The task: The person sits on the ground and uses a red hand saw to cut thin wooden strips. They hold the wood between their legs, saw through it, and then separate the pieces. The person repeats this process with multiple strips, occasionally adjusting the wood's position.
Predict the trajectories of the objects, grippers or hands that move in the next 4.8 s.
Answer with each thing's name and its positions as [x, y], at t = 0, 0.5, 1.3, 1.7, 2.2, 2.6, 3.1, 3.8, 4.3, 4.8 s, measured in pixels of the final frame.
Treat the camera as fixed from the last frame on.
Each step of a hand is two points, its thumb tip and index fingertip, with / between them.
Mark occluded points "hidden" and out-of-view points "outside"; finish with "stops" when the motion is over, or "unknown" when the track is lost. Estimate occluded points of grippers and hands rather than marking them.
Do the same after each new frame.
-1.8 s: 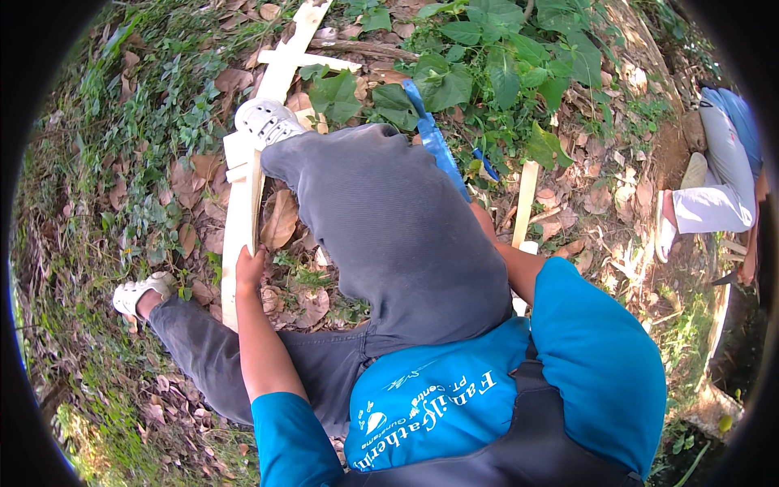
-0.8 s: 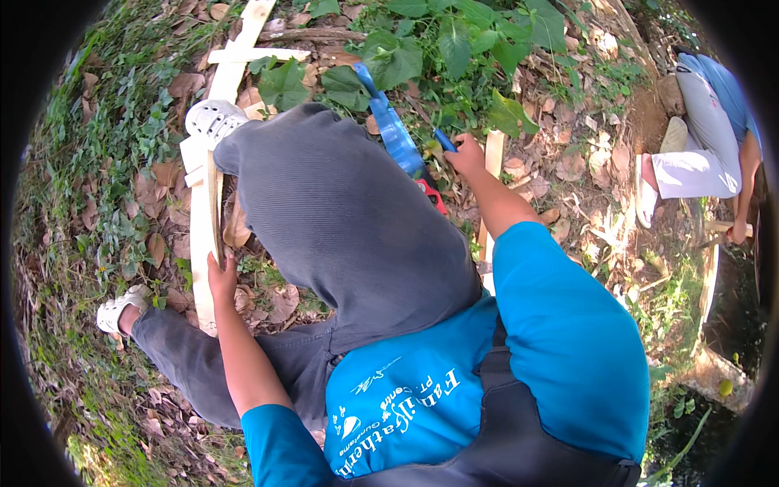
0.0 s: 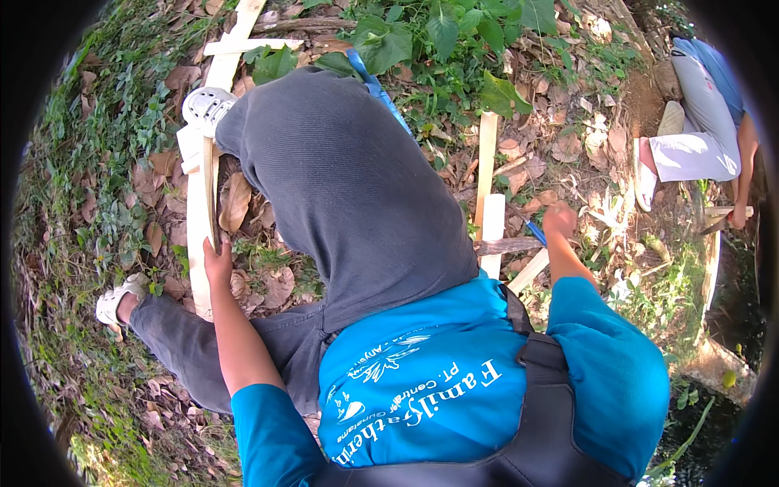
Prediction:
hand saw with red handle: [389, 107] [414, 62] outside [146, 116] [165, 235] [175, 231] [192, 238] [187, 218] stops
long thin wooden strip with bark edge: [213, 219] [219, 241] [223, 254] [217, 265] [215, 271] [216, 260] [214, 267] [212, 271] stops
left hand: [226, 239]/[211, 233] [232, 237]/[214, 236] [225, 224]/[219, 226] [211, 237]/[209, 229] [215, 226]/[207, 233] [219, 214]/[213, 216] [222, 221]/[215, 221] [217, 219]/[211, 220] [213, 218]/[208, 219] [208, 228]/[206, 228]
right hand: [551, 202]/[559, 207] [323, 181]/[325, 178] [601, 64]/[581, 51] [277, 124]/[258, 125] [228, 202]/[238, 205] [241, 208]/[252, 207] [258, 218]/[267, 216] [245, 198]/[272, 197] [231, 198]/[257, 195] [228, 201]/[253, 199]

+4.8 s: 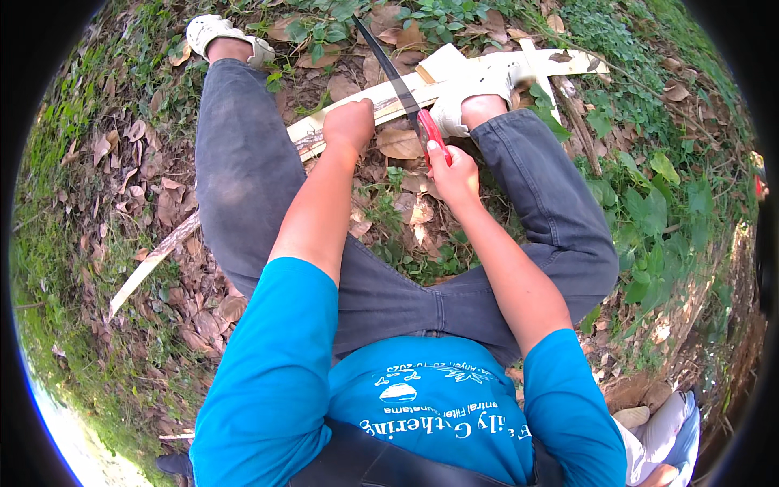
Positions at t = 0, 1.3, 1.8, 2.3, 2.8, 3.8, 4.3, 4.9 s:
hand saw with red handle: [414, 110] [403, 90] [427, 125] [435, 103] [421, 111] [419, 116] [447, 154] [415, 120]
long thin wooden strip with bark edge: [313, 141] [308, 130] [318, 118] [311, 125] [301, 118] stops
left hand: [366, 117]/[362, 113] [356, 109]/[361, 106] [357, 112]/[359, 107] [364, 108]/[360, 102] [359, 101]/[354, 94] stops
right hand: [429, 144]/[435, 166] [419, 119]/[426, 142] [453, 170]/[462, 193] [469, 175]/[453, 156] [438, 151]/[442, 170] [440, 171]/[445, 181] [480, 219]/[478, 225] [437, 180]/[441, 193]

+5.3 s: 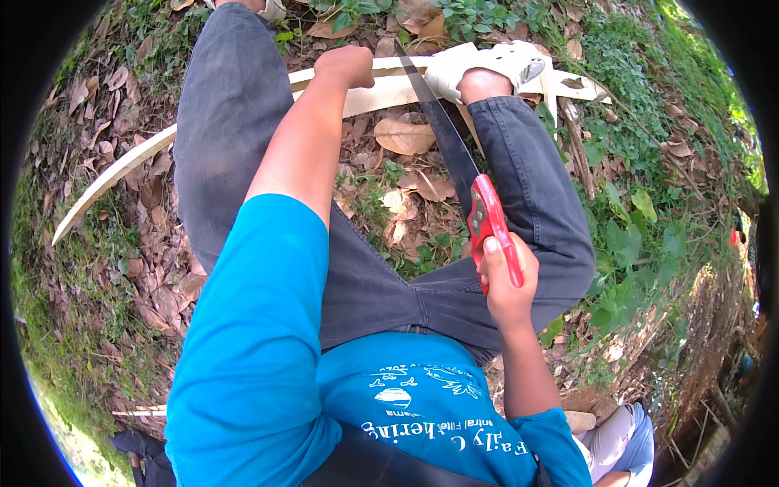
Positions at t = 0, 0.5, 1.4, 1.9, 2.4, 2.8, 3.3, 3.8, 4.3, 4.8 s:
hand saw with red handle: [460, 168] [494, 182] [447, 126] [446, 127] [441, 127] [436, 128] [446, 134] [448, 107] [434, 98] [462, 118]
long thin wooden strip with bark edge: [303, 78] [306, 80] [304, 88] [304, 83] [310, 90] [315, 88] [311, 81] [304, 79] [299, 77] [301, 72]
right hand: [484, 239]/[479, 252] [531, 263]/[516, 272] [478, 181]/[471, 202] [474, 182]/[468, 202] [466, 188]/[464, 212] [465, 182]/[463, 209] [469, 189]/[463, 208] [468, 151]/[465, 171] [447, 143]/[452, 168] [488, 176]/[480, 196]

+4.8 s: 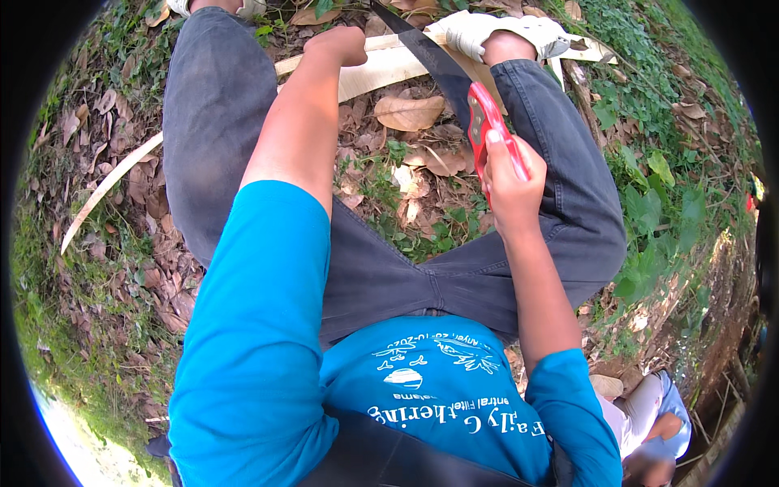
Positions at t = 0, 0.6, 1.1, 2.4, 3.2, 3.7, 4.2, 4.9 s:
hand saw with red handle: [460, 91] [448, 121] [473, 151] [443, 101] [433, 83] [442, 79] [436, 97] [434, 105]
long thin wooden strip with bark edge: [290, 66] [289, 78] [291, 77] [292, 81] [292, 80] [293, 77] [294, 74] [329, 85]
left hand: [352, 60]/[353, 56] [352, 63]/[349, 62] [353, 61]/[351, 59] [357, 65]/[352, 61] [354, 61]/[351, 59] [353, 56]/[352, 56] [382, 60]/[357, 50] [392, 69]/[369, 56]
right hand: [495, 150]/[489, 172] [472, 191]/[472, 204] [525, 232]/[515, 251] [474, 158]/[473, 181] [459, 136]/[457, 153] [478, 122]/[478, 143] [461, 150]/[458, 162] [452, 161]/[457, 178]

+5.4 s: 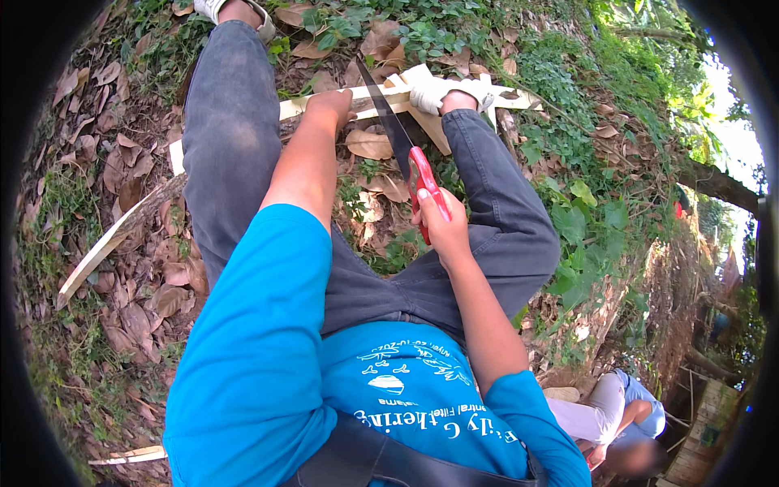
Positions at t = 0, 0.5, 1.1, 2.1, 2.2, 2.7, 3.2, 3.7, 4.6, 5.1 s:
hand saw with red handle: [402, 144] [421, 135] [396, 119] [456, 176] [450, 165] [437, 157] [446, 169] [445, 169] [444, 181] [451, 188]
long thin wooden strip with bark edge: [296, 125] [279, 127] [275, 131] [273, 127] [274, 129] [277, 130] [283, 125] [285, 118] [291, 115] [304, 112]
left hand: [355, 117]/[343, 100] [348, 121]/[338, 116] [344, 119]/[335, 110] [343, 117]/[333, 108] [345, 117]/[334, 108] [345, 115]/[334, 106] [352, 117]/[334, 101] [289, 124]/[293, 102] [283, 119]/[289, 94] [314, 104]/[296, 101]
right hand: [422, 191]/[419, 206] [448, 182]/[442, 195] [412, 163]/[413, 177] [491, 226]/[489, 240] [487, 214]/[483, 229] [471, 204]/[469, 219] [471, 220]/[467, 232] [452, 211]/[445, 220] [434, 222]/[433, 231] [444, 225]/[438, 230]

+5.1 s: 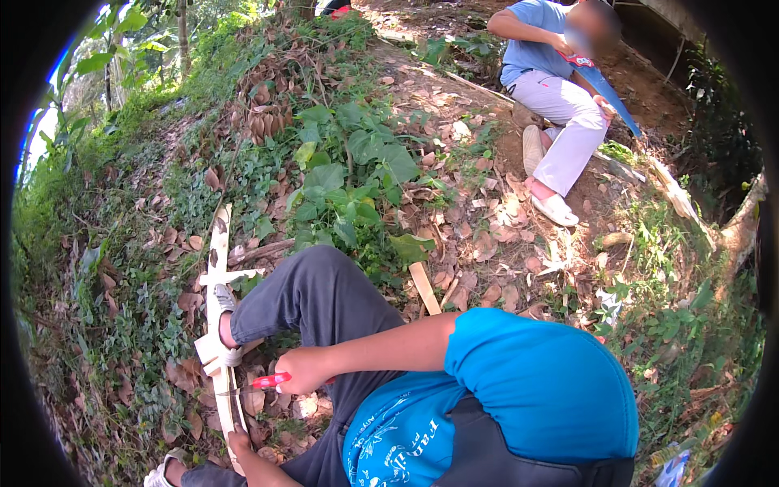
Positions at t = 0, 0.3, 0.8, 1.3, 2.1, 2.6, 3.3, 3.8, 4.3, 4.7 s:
hand saw with red handle: [253, 385] [256, 390] [248, 404] [213, 393] [238, 404] [247, 402] [235, 373] [305, 185] [306, 248] [333, 290]
long thin wooden strip with bark edge: [242, 429] [242, 432] [244, 443] [260, 459] [260, 462] [260, 461] [254, 449] [229, 426] [225, 419] [221, 380]
left hand: [235, 422]/[234, 432] [235, 426]/[234, 442] [241, 430]/[238, 441] [248, 413]/[240, 419] [247, 418]/[243, 421] [247, 416]/[242, 418] [253, 415]/[246, 419] [242, 423]/[242, 422] [239, 416]/[230, 413] [235, 384]/[216, 378]
right hand: [281, 391]/[292, 387] [285, 395]/[296, 391] [289, 387]/[301, 386] [254, 368]/[266, 372] [278, 388]/[290, 386] [285, 379]/[302, 376] [300, 339]/[319, 347] [367, 192]/[363, 206] [329, 275]/[328, 266] [183, 275]/[186, 259]

